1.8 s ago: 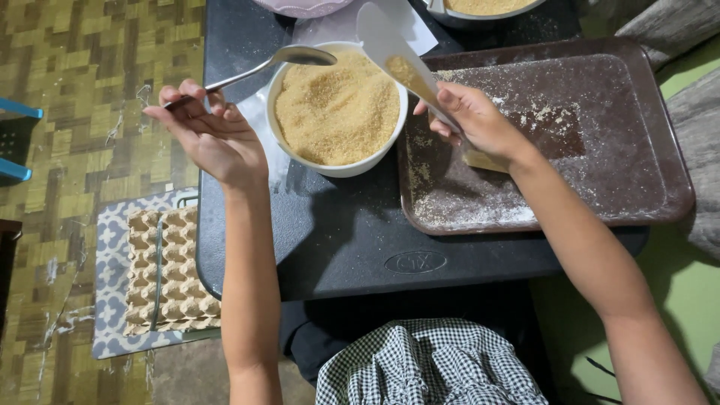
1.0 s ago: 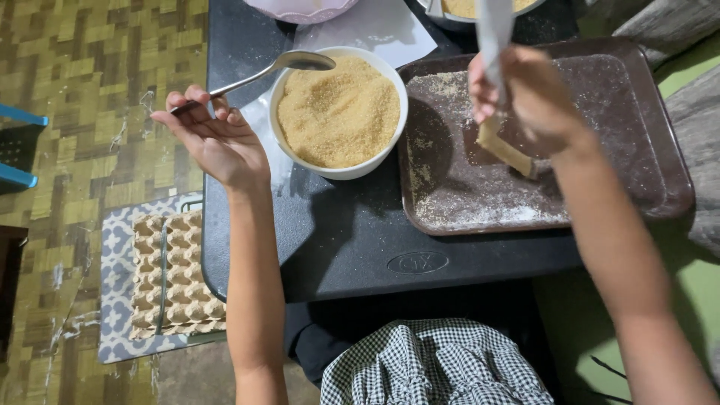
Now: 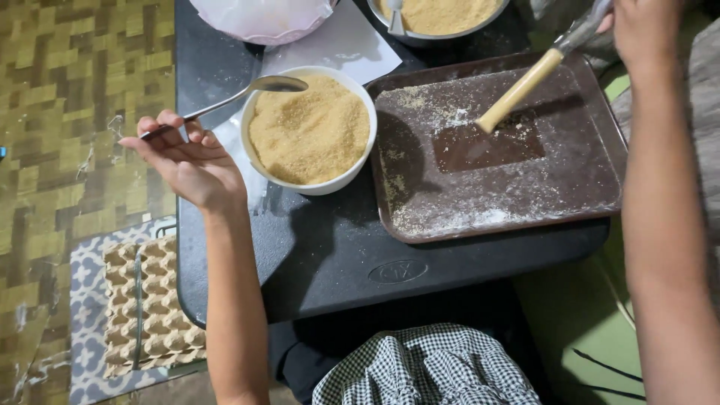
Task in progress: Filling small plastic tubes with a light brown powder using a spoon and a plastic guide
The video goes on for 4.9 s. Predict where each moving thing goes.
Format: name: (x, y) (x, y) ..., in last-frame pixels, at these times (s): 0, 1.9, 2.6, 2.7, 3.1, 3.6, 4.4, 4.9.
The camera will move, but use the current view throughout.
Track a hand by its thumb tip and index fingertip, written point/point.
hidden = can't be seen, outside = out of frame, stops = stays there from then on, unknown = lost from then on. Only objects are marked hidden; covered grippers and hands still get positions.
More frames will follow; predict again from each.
metal spoon: (228, 100) (249, 127) (242, 134) (247, 149) stops
white rolled funnel guide: hidden (581, 35) (432, 73) (433, 75) (434, 74) (424, 82) (377, 229) (401, 123)
narrow clear plastic tube: hidden hidden hidden hidden hidden (265, 216) (362, 290) (393, 259)
left hand: (130, 142)/(156, 128) (188, 137)/(226, 137) (194, 149)/(178, 131) (214, 167)/(188, 163) (206, 193)/(184, 199) (258, 211)/(257, 221) (363, 334)/(360, 343) (391, 345)/(385, 351)

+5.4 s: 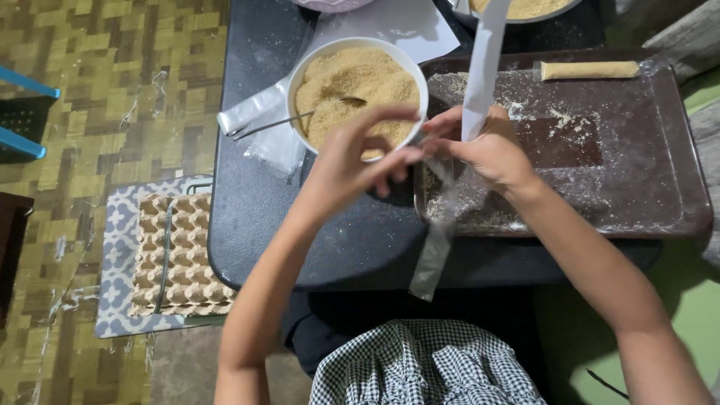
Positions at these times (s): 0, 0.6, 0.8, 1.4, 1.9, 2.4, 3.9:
white rolled funnel guide: (485, 62) (397, 43) (315, 35) (338, 62) (338, 67) (341, 80) (366, 86)
narrow clear plastic tube: (441, 219) (447, 216) (453, 219) (452, 215) (450, 208) (446, 215) (459, 205)
left hand: (420, 160)/(421, 116) (399, 63)/(403, 57) (357, 62)/(349, 44) (374, 78)/(385, 75) (371, 78)/(382, 73) (370, 81)/(373, 81) (397, 92)/(407, 92)
right hand: (418, 149)/(424, 126) (433, 144)/(430, 119) (434, 141)/(430, 120) (433, 150)/(430, 124) (436, 147)/(428, 121) (439, 148)/(426, 125) (450, 120)/(432, 123)

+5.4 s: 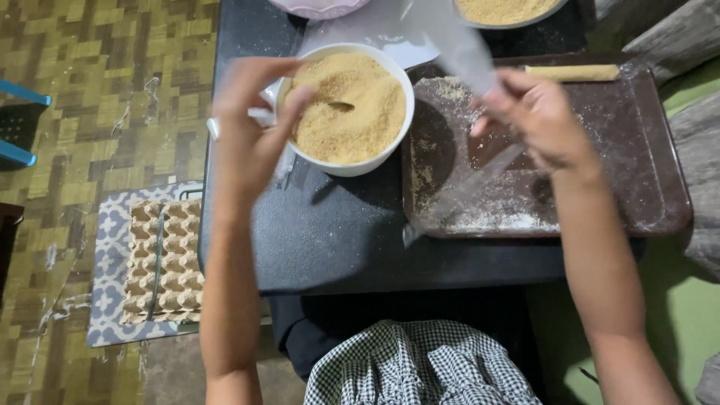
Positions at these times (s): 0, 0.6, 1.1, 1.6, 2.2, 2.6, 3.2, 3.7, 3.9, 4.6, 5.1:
metal spoon: (321, 104) (301, 100) (277, 87) (257, 77) (329, 75) (348, 78) (331, 70) (307, 61) (294, 56) (274, 72) (277, 76)
white rolled funnel guide: (464, 54) (661, 33) (557, 56) (417, 107) (412, 122) (410, 119) (417, 112) (412, 110) (411, 109) (425, 89) (432, 77)
narrow clear plastic tube: (467, 189) (597, 156) (655, 160) (514, 168) (491, 178) (490, 178) (494, 177) (489, 175) (486, 174) (481, 161) (484, 158)
left hand: (312, 92)/(305, 66) (276, 94)/(286, 82) (224, 57)/(247, 62) (177, 52)/(204, 52) (267, 30)/(292, 38) (291, 43)/(312, 46) (257, 47)/(285, 46) (223, 45)/(254, 43) (205, 50)/(235, 42) (191, 75)/(217, 66) (195, 74)/(221, 68)
right hand: (484, 98)/(468, 90) (677, 29)/(642, 24) (584, 96)/(555, 79) (445, 128)/(427, 120) (431, 135)/(416, 141) (432, 133)/(416, 137) (440, 129)/(427, 133) (436, 129)/(425, 134) (434, 128)/(421, 132) (451, 114)/(431, 104) (449, 117)/(436, 94)

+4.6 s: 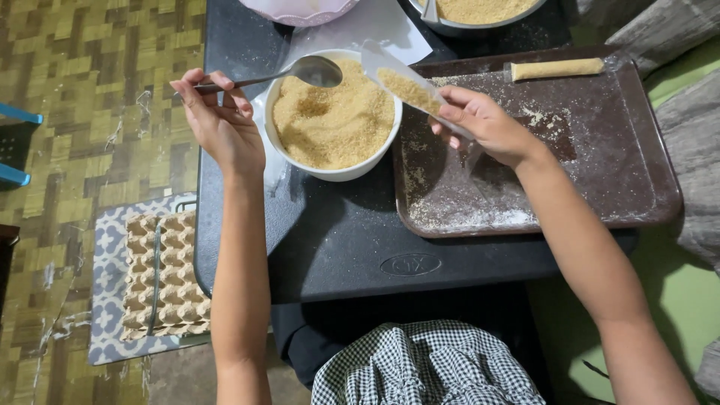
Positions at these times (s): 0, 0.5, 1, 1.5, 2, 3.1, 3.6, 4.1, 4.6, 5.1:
metal spoon: (261, 80) (266, 83) (265, 86) (264, 86) (263, 87) (258, 89) (249, 90) stops
white rolled funnel guide: (412, 90) (418, 78) (426, 65) (430, 59) (428, 56) (456, 35) (481, 24) (485, 24) (464, 38) (436, 45)
narrow clear plastic tube: (470, 158) (473, 155) (473, 157) (474, 157) (471, 155) (482, 143) (485, 126) (486, 122) (498, 147) (509, 148)
right hand: (438, 113)/(419, 104) (436, 116)/(422, 94) (443, 107)/(433, 96) (447, 108)/(437, 92) (444, 102)/(440, 60) (472, 85)/(448, 52) (476, 59)/(448, 25) (476, 42)/(451, 6) (466, 54)/(439, 47) (452, 83)/(444, 79)

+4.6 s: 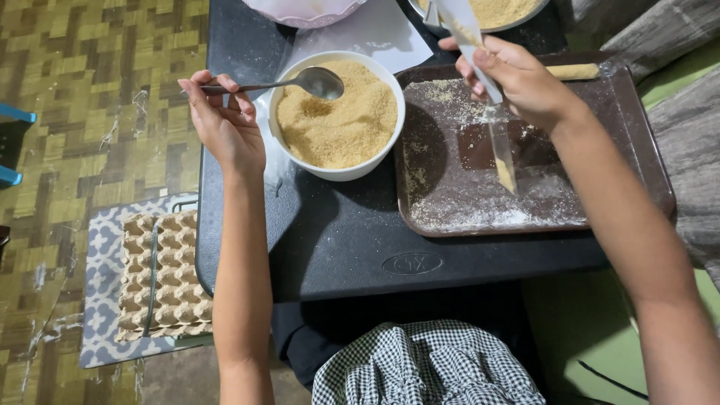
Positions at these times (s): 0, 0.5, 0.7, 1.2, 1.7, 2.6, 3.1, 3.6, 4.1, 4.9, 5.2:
metal spoon: (264, 85) (264, 87) (270, 96) (297, 106) stops
white rolled funnel guide: (468, 40) (441, 47) (442, 48) (449, 44) (456, 40) (467, 49) (460, 58) (477, 55) (505, 45) (522, 34) (552, 31)
narrow clear plastic tube: (501, 146) (511, 148) (513, 148) (514, 146) (512, 142) (514, 153) (484, 144) (479, 146) (474, 141) (492, 133) (487, 138)
left hand: (183, 84)/(210, 77) (185, 84)/(213, 78) (198, 77)/(225, 79) (244, 83)/(248, 79) (217, 79)/(201, 73) (488, 96)/(484, 91) (469, 96)/(471, 87) (480, 99)/(473, 100) (504, 78)/(488, 80) outside/(472, 56) outside/(490, 41)
right hand: (470, 56)/(444, 48) (456, 83)/(447, 80) (456, 88)/(451, 80) (459, 92)/(456, 86) (466, 80)/(461, 95) (456, 125)/(455, 42) (511, 127)/(498, 120) (504, 126)/(477, 101) (513, 96)/(458, 77) (537, 43)/(496, 80) (551, 36)/(515, 66)

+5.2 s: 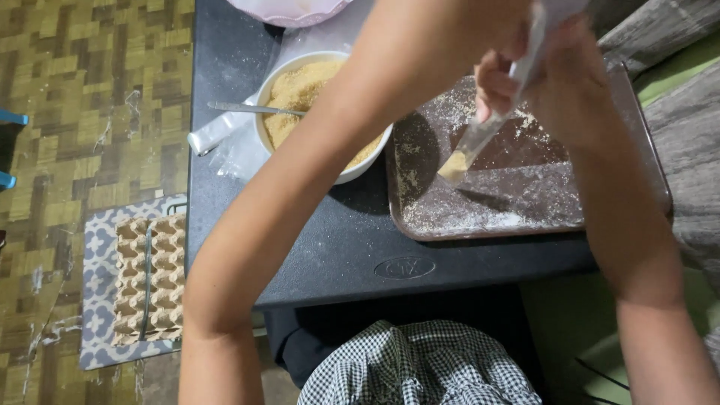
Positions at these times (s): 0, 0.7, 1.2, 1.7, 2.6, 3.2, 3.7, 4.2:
metal spoon: (276, 110) (276, 110) (284, 111) (284, 89) (251, 102) (256, 75) (318, 88) (324, 90)
white rolled funnel guide: (538, 28) (455, 41) (399, 99) (388, 114) (390, 117) (389, 125) (404, 119) (401, 113)
narrow clear plastic tube: (475, 139) (513, 143) (472, 165) (468, 172) (468, 174) (466, 182) stops
left hand: outside/(472, 39) (391, 7)/(369, 6) (238, 91)/(226, 84) (229, 50)/(249, 46) (187, 90)/(215, 96) (153, 50)/(194, 62) (243, 60)/(267, 76) (242, 77)/(266, 77)
right hand: (538, 32)/(502, 64) (495, 72)/(466, 93) (432, 112)/(417, 124) (425, 122)/(415, 127) (421, 126)/(412, 135) (415, 131)/(407, 143) (423, 124)/(407, 140) (424, 122)/(407, 138)

